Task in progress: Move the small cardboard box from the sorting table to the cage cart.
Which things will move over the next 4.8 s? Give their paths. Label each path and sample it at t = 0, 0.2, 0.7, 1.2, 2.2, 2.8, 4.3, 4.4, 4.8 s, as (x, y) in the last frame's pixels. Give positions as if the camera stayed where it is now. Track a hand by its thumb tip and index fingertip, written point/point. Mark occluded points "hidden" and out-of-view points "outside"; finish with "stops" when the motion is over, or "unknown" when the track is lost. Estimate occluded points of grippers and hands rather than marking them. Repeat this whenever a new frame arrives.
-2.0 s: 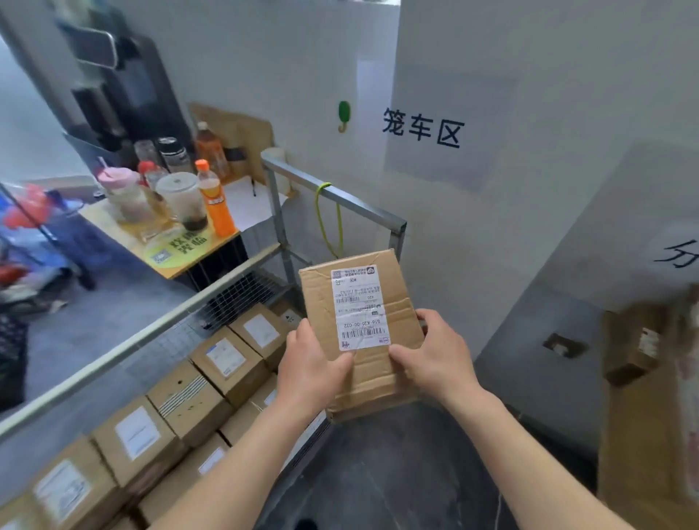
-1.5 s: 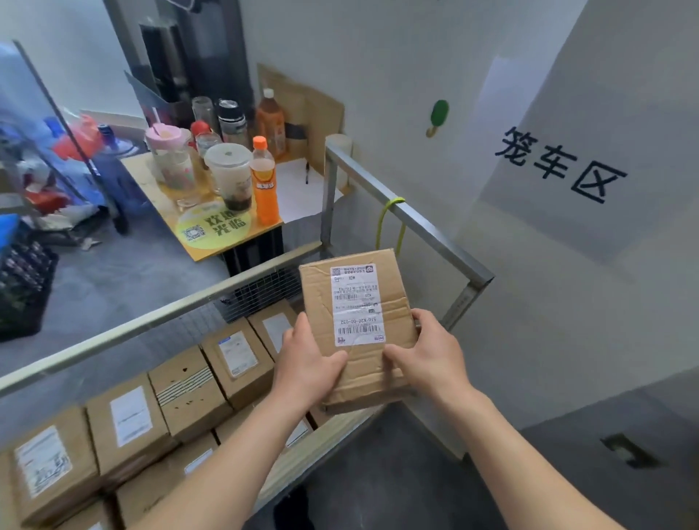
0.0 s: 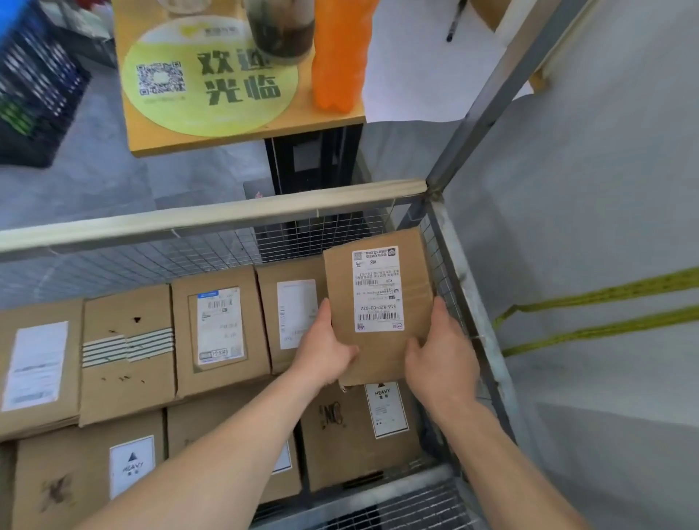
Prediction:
small cardboard box with white shipping label: (380, 306) (378, 305) (367, 298) (365, 299) (372, 293) stops
left hand: (357, 349)/(344, 300) (357, 343)/(347, 302) (350, 339)/(340, 292) (339, 345)/(342, 298) (373, 501)/(339, 301) unknown
right hand: (415, 337)/(436, 297) (412, 328)/(429, 296) (388, 307)/(417, 286) (384, 306)/(406, 280) (396, 480)/(454, 387) unknown

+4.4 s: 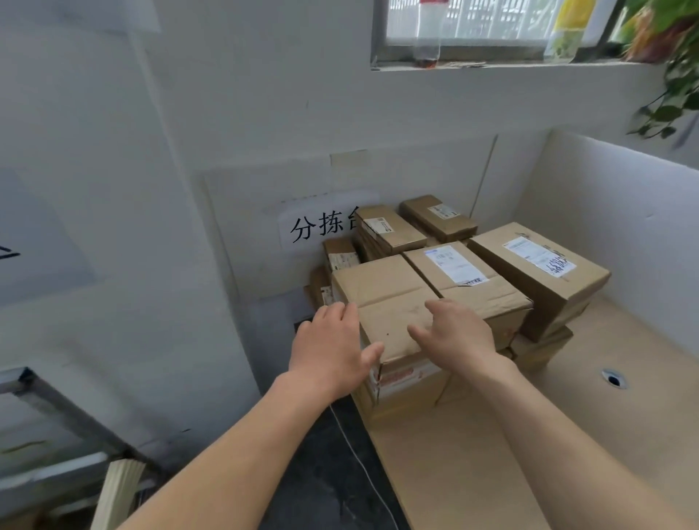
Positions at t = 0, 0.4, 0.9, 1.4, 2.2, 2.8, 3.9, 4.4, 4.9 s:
plain-topped cardboard box with red and white tape: (391, 309) (391, 315) (388, 324) (293, 366) hidden hidden hidden hidden hidden
left hand: (382, 339)/(354, 297) (386, 328)/(358, 310) (377, 325)/(353, 317) (272, 368)/(241, 352) unknown
right hand: (410, 322)/(424, 313) (408, 302)/(419, 297) (395, 308)/(408, 289) (301, 347)/(320, 300) unknown

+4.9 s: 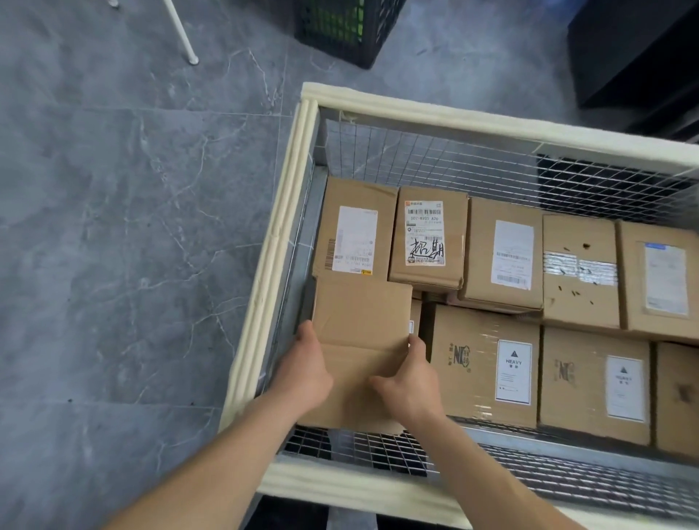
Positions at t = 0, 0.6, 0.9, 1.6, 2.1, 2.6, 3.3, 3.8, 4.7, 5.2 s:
left hand: (315, 369)/(307, 322) (308, 348)/(298, 316) (347, 341)/(333, 304) outside unknown
right hand: (374, 378)/(406, 335) (368, 366)/(395, 326) (384, 356)/(396, 347) outside unknown

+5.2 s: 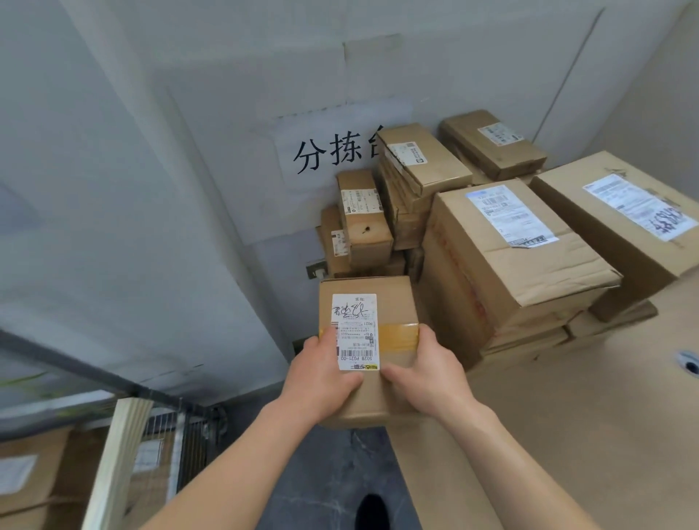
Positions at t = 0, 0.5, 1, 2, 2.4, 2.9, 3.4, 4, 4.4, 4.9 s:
cardboard box with yellow tape and scribbled label: (369, 348) (181, 463) outside hidden hidden outside outside outside outside outside
left hand: (360, 370)/(347, 333) (160, 506)/(123, 474) outside unknown
right hand: (381, 364)/(409, 337) (203, 489)/(243, 412) outside unknown

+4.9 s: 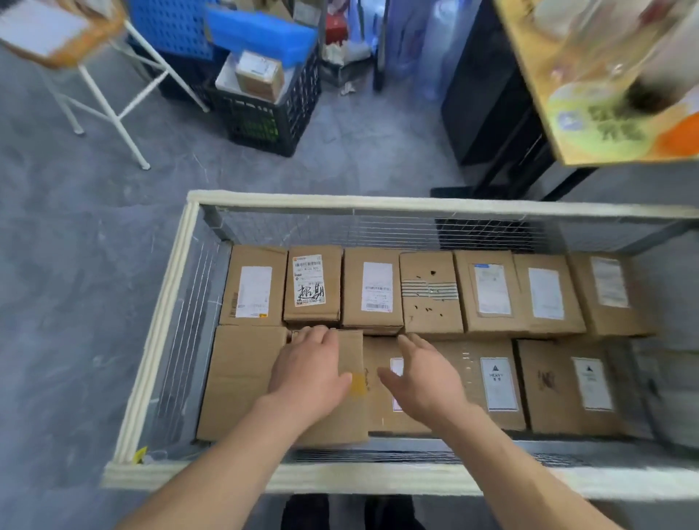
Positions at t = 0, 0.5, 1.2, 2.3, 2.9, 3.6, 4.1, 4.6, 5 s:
left hand: (350, 365)/(335, 328) outside unknown
right hand: (380, 364)/(399, 348) outside unknown

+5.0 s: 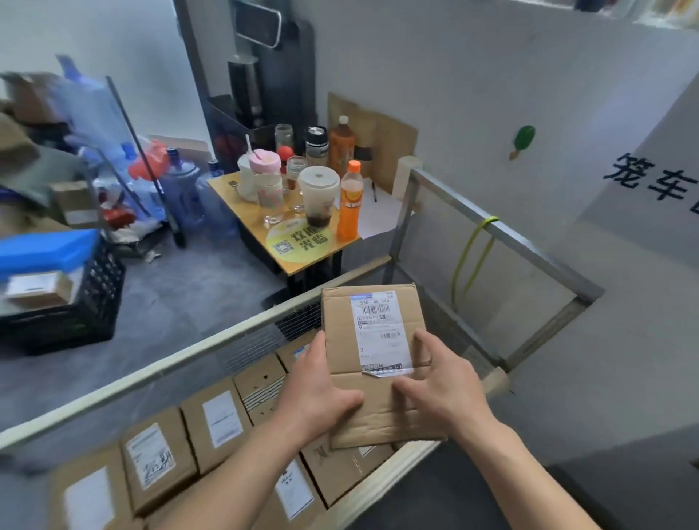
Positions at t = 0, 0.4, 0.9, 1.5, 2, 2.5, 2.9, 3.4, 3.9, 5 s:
creased cardboard box with blue-cornered label: (379, 364) (329, 388) (296, 452) (282, 483) (278, 492) (277, 496) (278, 504) (278, 504) hidden hidden
left hand: (363, 398)/(347, 347) (326, 421)/(290, 379) (294, 485)/(254, 454) (270, 516)/(234, 489) (264, 525)/(227, 496) outside/(224, 497) (248, 514)/(233, 500) (289, 419)/(268, 392) (448, 350)/(423, 299) outside
right hand: (398, 380)/(411, 342) (344, 401)/(344, 352) (312, 456)/(302, 416) (294, 480)/(278, 444) (296, 485)/(276, 453) (304, 483)/(274, 463) (294, 478)/(289, 469) (316, 407)/(316, 385) (465, 355)/(480, 324) outside

